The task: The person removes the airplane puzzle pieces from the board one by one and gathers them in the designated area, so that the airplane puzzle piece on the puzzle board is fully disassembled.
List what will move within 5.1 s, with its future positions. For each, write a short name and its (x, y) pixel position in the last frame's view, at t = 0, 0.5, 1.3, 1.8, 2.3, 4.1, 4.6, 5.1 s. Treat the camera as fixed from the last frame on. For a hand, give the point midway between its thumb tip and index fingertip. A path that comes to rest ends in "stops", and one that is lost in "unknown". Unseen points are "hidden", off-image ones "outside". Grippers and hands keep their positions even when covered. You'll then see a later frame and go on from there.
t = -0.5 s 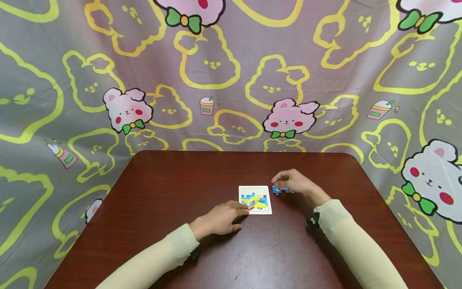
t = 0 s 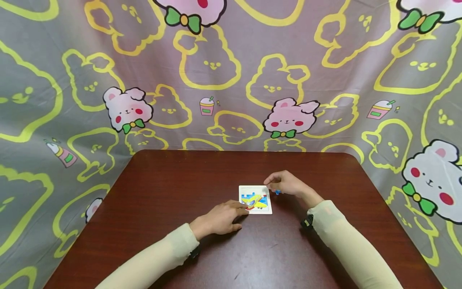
blue and yellow puzzle piece with straight edge: (246, 197) (246, 197) (246, 197) (246, 197) (246, 197) (247, 196) (255, 195) (263, 195)
right hand: (266, 186) (259, 189) (250, 193) (248, 195) (248, 195) (248, 193) (256, 191) (264, 192)

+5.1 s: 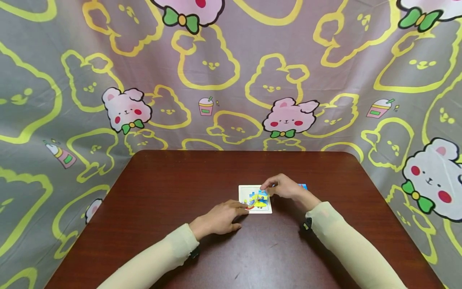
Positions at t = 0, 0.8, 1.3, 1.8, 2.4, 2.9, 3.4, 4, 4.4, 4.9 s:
blue and yellow puzzle piece with straight edge: (263, 195) (275, 197) (277, 199) stops
right hand: (264, 192) (276, 194) (278, 195) (279, 195) (272, 193) (265, 192) (258, 193) (255, 193) stops

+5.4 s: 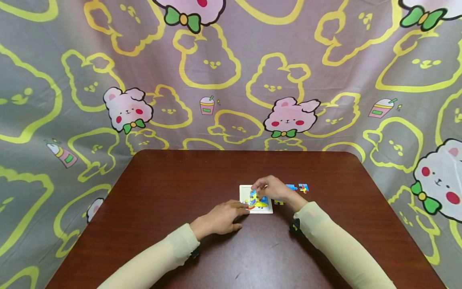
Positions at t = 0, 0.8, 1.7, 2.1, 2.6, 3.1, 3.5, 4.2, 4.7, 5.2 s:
yellow and blue puzzle piece with knobs: (255, 196) (260, 195) (273, 196) (278, 196) (288, 198) (292, 200) stops
right hand: (255, 194) (261, 192) (274, 191) (279, 192) (288, 192) (293, 194) (294, 194) (289, 193) (282, 192) (271, 192)

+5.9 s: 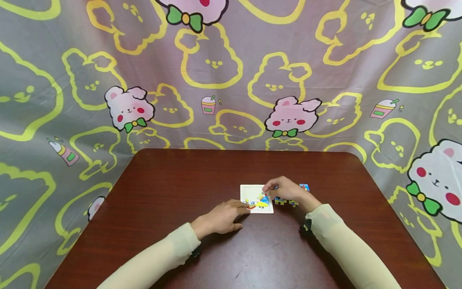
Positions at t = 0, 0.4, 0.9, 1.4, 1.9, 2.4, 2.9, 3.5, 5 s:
blue puzzle piece with yellow patch: (264, 198) (264, 198) (264, 198) (264, 198) (264, 198) (265, 198) (267, 197) (274, 198) (291, 197)
left hand: (246, 220) (247, 219) (247, 219) (247, 219) (247, 219) (247, 219) (246, 217) (245, 209) (243, 203)
right hand: (265, 193) (265, 194) (264, 194) (264, 195) (264, 194) (266, 192) (268, 191) (274, 193) (293, 194)

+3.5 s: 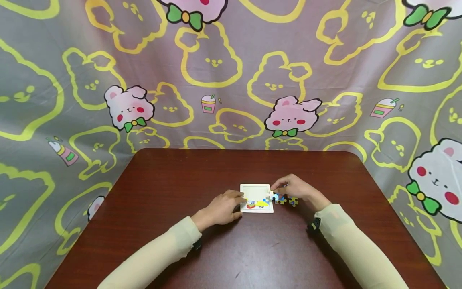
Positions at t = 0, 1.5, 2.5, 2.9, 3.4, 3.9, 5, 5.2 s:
blue puzzle piece with yellow patch: (273, 197) (290, 196) (304, 198) (306, 199) stops
right hand: (274, 192) (292, 194) (306, 194) (308, 195) (307, 194) (297, 191) (271, 194) (267, 194)

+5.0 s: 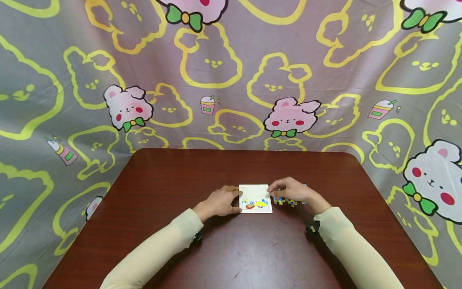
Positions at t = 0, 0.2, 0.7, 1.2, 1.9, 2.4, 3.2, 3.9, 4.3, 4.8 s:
white, yellow and red corner puzzle piece: (246, 205) (246, 205) (246, 205) (246, 205) (247, 205) (247, 204) (247, 204) (249, 204) (256, 202) (266, 202)
right hand: (270, 194) (266, 195) (257, 196) (251, 199) (248, 202) (248, 202) (247, 202) (250, 199) (257, 198) (267, 198)

